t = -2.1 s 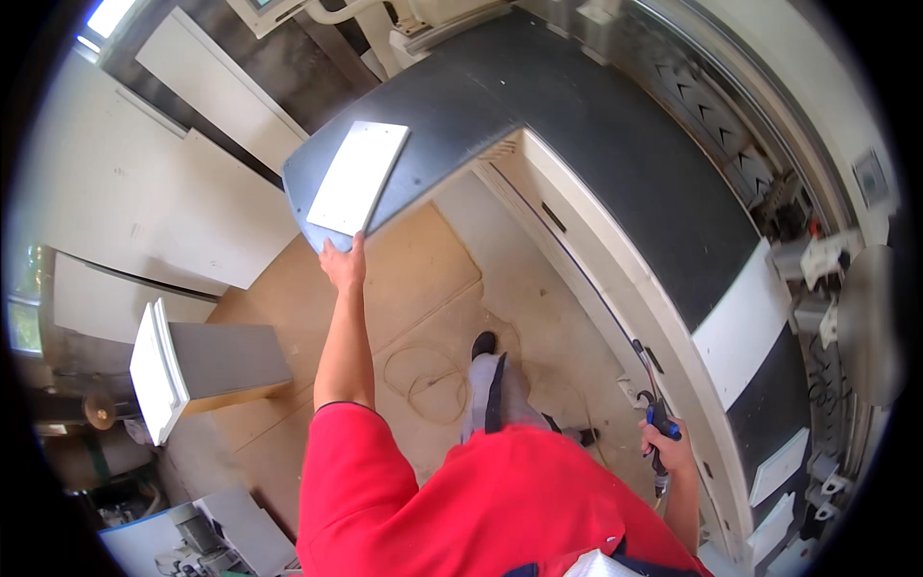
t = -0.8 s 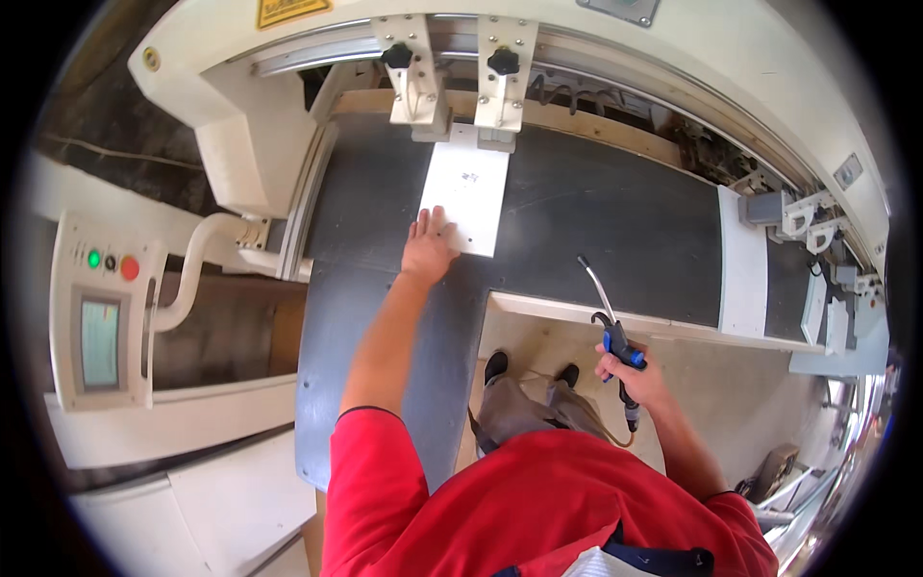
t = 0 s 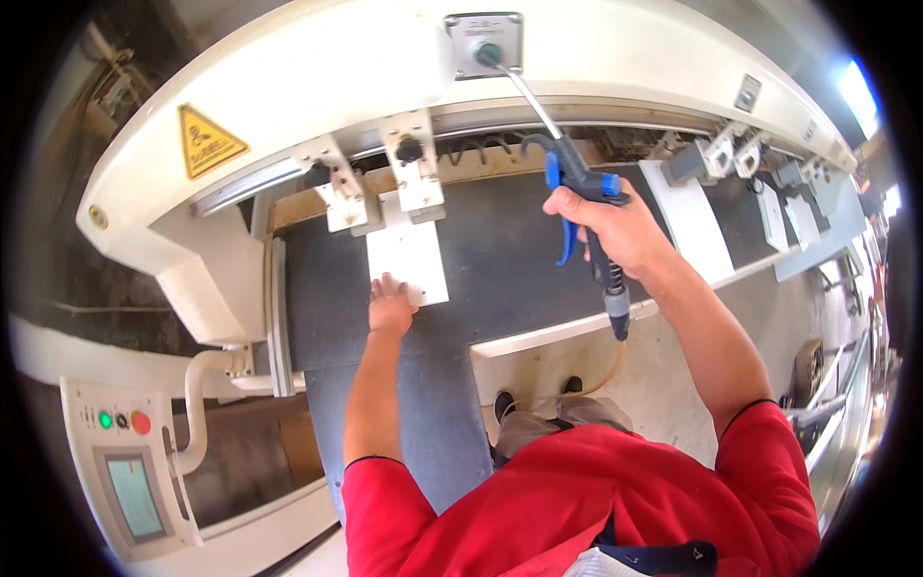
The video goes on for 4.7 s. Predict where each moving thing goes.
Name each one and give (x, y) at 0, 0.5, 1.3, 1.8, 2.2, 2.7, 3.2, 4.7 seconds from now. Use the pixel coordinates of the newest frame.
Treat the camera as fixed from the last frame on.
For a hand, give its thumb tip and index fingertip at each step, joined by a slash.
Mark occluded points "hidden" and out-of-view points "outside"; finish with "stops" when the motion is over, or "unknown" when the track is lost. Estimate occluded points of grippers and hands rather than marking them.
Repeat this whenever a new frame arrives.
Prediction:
blue and black air blow gun: (580, 176) (685, 367) (748, 363) (717, 282) (713, 258) (753, 254) (787, 231) (756, 266)
large white drilled panel: (689, 219) (689, 219) (706, 229) (687, 234) (704, 227) (694, 226) (689, 227) (682, 221)
left hand: (412, 308)/(400, 285) (438, 303)/(424, 274) (710, 292)/(704, 269) (671, 238)/(658, 215) (698, 307)/(692, 269) (694, 290)/(685, 253) (691, 291)/(678, 255) (631, 310)/(625, 289)
right hand: (551, 193)/(550, 213) (676, 375)/(673, 381) (743, 365)/(744, 377) (719, 286)/(713, 278) (717, 266)/(710, 258) (752, 252)/(747, 259) (786, 229)/(781, 234) (756, 262)/(750, 271)

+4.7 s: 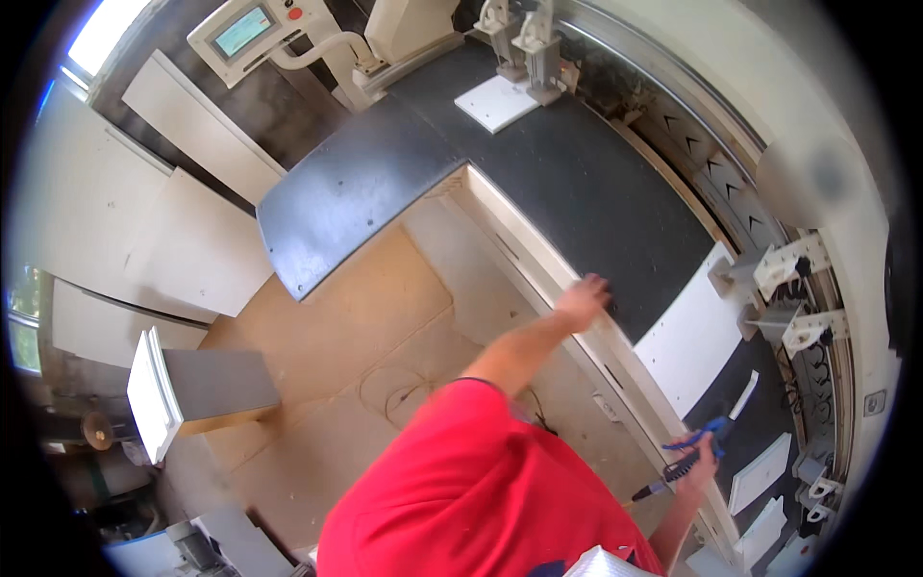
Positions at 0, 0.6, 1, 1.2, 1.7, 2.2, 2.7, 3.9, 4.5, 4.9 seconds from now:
blue and black air blow gun: (702, 439) (602, 320) (590, 313) (566, 302) (530, 249) (518, 240) (548, 199) (544, 457) (529, 480) (586, 511)
small white drilled panel: (500, 101) (500, 101) (500, 99) (510, 108) (485, 135) (501, 102) stops
left hand: (583, 314)/(599, 297) (461, 190)/(447, 165) (509, 133)/(489, 98) (497, 150)/(497, 111) (459, 161)/(490, 144) (459, 136)/(492, 121) (476, 138)/(502, 124) (478, 139)/(491, 128) (594, 330)/(609, 315) (617, 338)/(638, 323)
right hand: (706, 434)/(693, 436) (588, 321)/(587, 324) (581, 310)/(577, 317) (550, 303)/(547, 312) (517, 247)/(517, 254) (504, 237)/(505, 243) (529, 194)/(534, 203) (548, 437)/(535, 440) (530, 468)/(518, 471) (582, 500)/(570, 504)

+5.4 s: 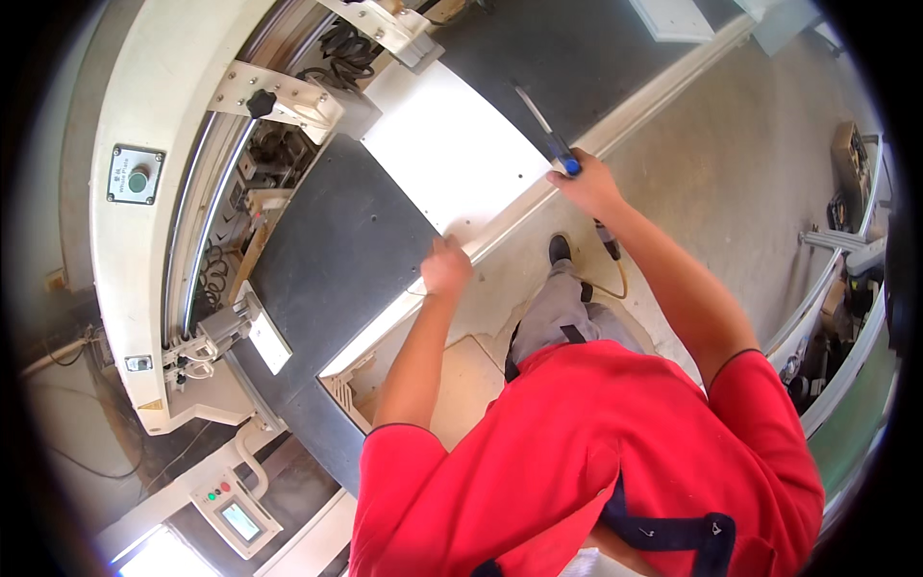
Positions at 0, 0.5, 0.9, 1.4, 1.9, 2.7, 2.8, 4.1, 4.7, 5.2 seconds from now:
blue and black air blow gun: (565, 159) (542, 149) (543, 152) (637, 181) (806, 144) (767, 61) (753, 73) (411, 458) (459, 470) (482, 366)
large white drilled panel: (451, 147) (444, 145) (442, 152) (517, 163) (719, 54) outside outside outside outside hidden
white drilled panel with label: hidden hidden hidden hidden hidden outside outside outside outside (425, 542)
left hand: (459, 254)/(451, 248) (463, 260)/(458, 256) (457, 268)/(450, 272) (479, 236)/(500, 231) (694, 60)/(677, 68) (626, 320)/(620, 324) (635, 317)/(630, 323) (580, 573)/(582, 567) outside (472, 561)/(462, 552)
right hand: (555, 177)/(567, 170) (539, 173)/(553, 160) (535, 174)/(549, 161) (629, 209)/(630, 197) (796, 151)/(781, 127) (758, 45)/(763, 54) (739, 58)/(741, 66) (421, 459)/(424, 454) (458, 470)/(465, 470) (481, 384)/(488, 380)

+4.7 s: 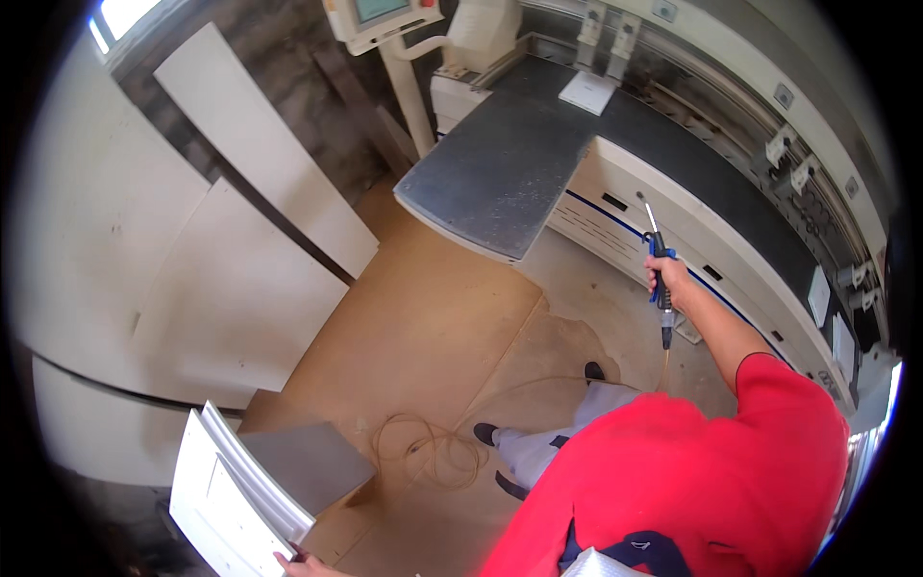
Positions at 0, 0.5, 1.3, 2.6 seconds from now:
blue and black air blow gun: (659, 254) (707, 253) (738, 287) (695, 207)
white drilled panel with label: (231, 512) (551, 235) (732, 188) (732, 188)
left hand: (271, 554)/(274, 549) (507, 330)/(494, 313) (635, 152)/(629, 145) (612, 151)/(617, 144)
right hand: (644, 258)/(647, 264) (696, 257)/(693, 263) (735, 278)/(730, 281) (684, 204)/(684, 210)

